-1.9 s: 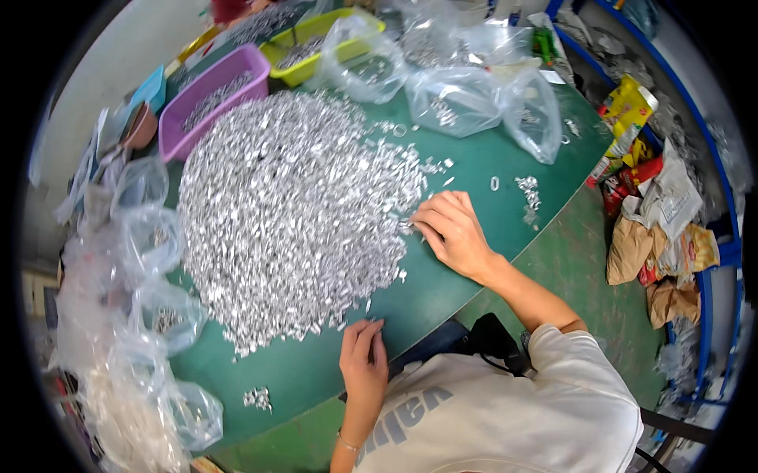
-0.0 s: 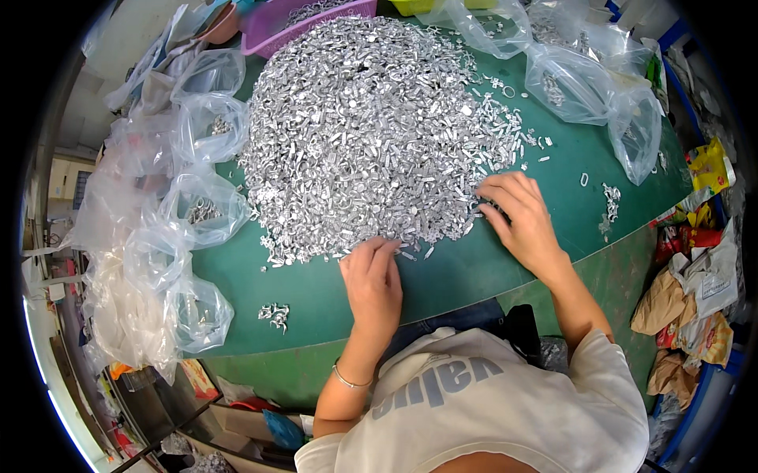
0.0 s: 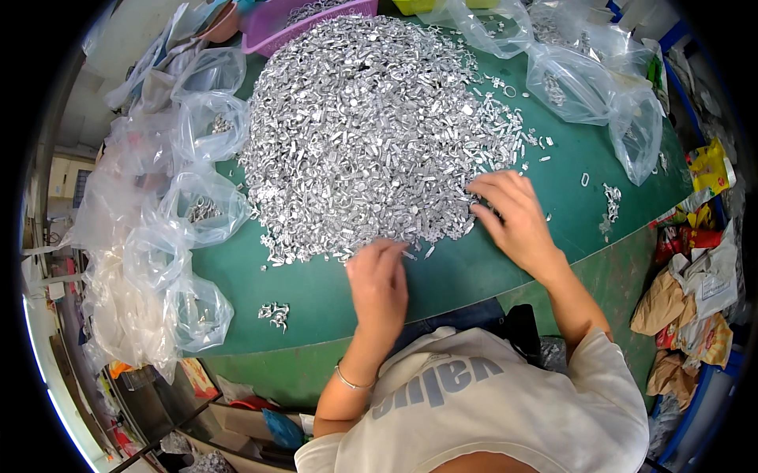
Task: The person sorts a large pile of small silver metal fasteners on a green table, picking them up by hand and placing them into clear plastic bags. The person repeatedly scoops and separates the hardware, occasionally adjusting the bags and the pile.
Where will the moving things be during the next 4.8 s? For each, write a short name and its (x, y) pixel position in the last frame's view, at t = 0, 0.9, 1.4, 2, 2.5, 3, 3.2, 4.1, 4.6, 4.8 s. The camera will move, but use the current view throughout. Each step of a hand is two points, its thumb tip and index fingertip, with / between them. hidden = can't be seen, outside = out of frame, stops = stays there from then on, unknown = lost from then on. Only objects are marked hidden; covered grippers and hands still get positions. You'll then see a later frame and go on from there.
small curved silver fastener: hidden (428, 284) (430, 282) (429, 282) (437, 279) (434, 285) (428, 288) (332, 302) (310, 288) hidden
left hand: (399, 263)/(408, 248) (422, 287)/(426, 274) (423, 288)/(426, 274) (423, 285)/(426, 265) (427, 288)/(433, 266) (430, 290)/(428, 278) (424, 296)/(422, 277) (329, 309)/(328, 293) (311, 299)/(298, 294) (340, 267)/(329, 259)
right hand: (472, 215)/(468, 193) (450, 223)/(449, 213) (431, 230)/(434, 226) (454, 240)/(455, 236) (453, 223)/(450, 216) (450, 228)/(453, 224) (434, 278)/(434, 273) (414, 256)/(408, 249) (403, 255)/(391, 246) (382, 245)/(374, 236)

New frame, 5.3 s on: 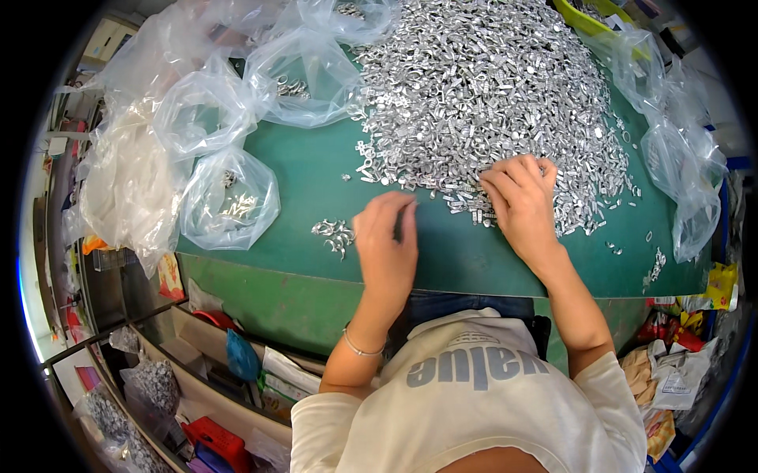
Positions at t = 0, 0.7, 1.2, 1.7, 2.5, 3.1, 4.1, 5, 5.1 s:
left hand: (408, 208)/(408, 201) (394, 231)/(395, 222) (389, 228)/(387, 210) (407, 236)/(409, 222) (428, 204)/(429, 175) (417, 216)/(415, 190) (424, 225)/(423, 207) (457, 251)/(458, 235) (455, 251)/(456, 236)
right hand: (482, 187)/(481, 182) (450, 192)/(447, 180) (459, 184)/(453, 176) (457, 175)/(450, 159) (473, 161)/(470, 157) (469, 197)/(467, 182) (485, 212)/(486, 204) (480, 246)/(483, 229) (482, 248)/(486, 231)

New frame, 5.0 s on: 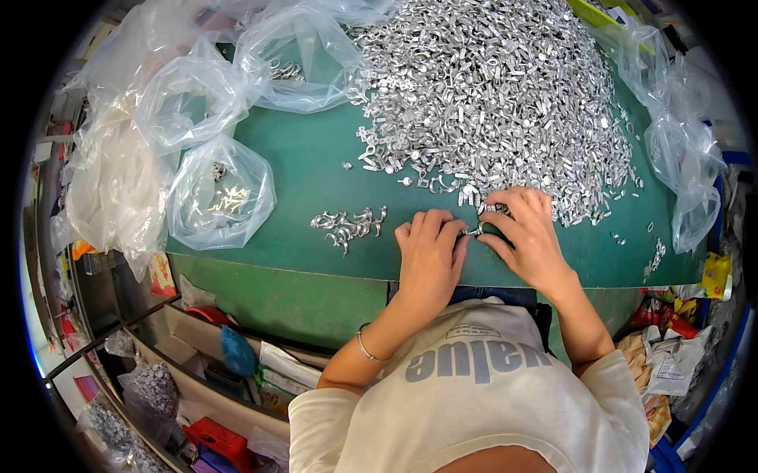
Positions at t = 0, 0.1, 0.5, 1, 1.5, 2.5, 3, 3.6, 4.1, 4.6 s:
small silver hook-shaped fastener: (481, 227) (485, 227) (485, 229) (452, 244) (452, 244) (452, 244) (459, 249) (596, 258) hidden hidden
left hand: (463, 241)/(464, 225) (461, 242)/(463, 226) (460, 241)/(463, 228) (406, 225)/(407, 206) (425, 199)/(424, 184) (423, 210)/(426, 186) (428, 240)/(432, 223) (470, 237)/(474, 219) (515, 234)/(530, 213) (490, 214)/(509, 197)
right hand: (487, 236)/(491, 219) (489, 238)/(493, 221) (492, 238)/(497, 221) (459, 214)/(461, 196) (452, 200)/(453, 192) (473, 262)/(474, 251) (457, 267)/(460, 244) (578, 264)/(585, 250) (563, 240)/(582, 212) (511, 272)/(517, 243)

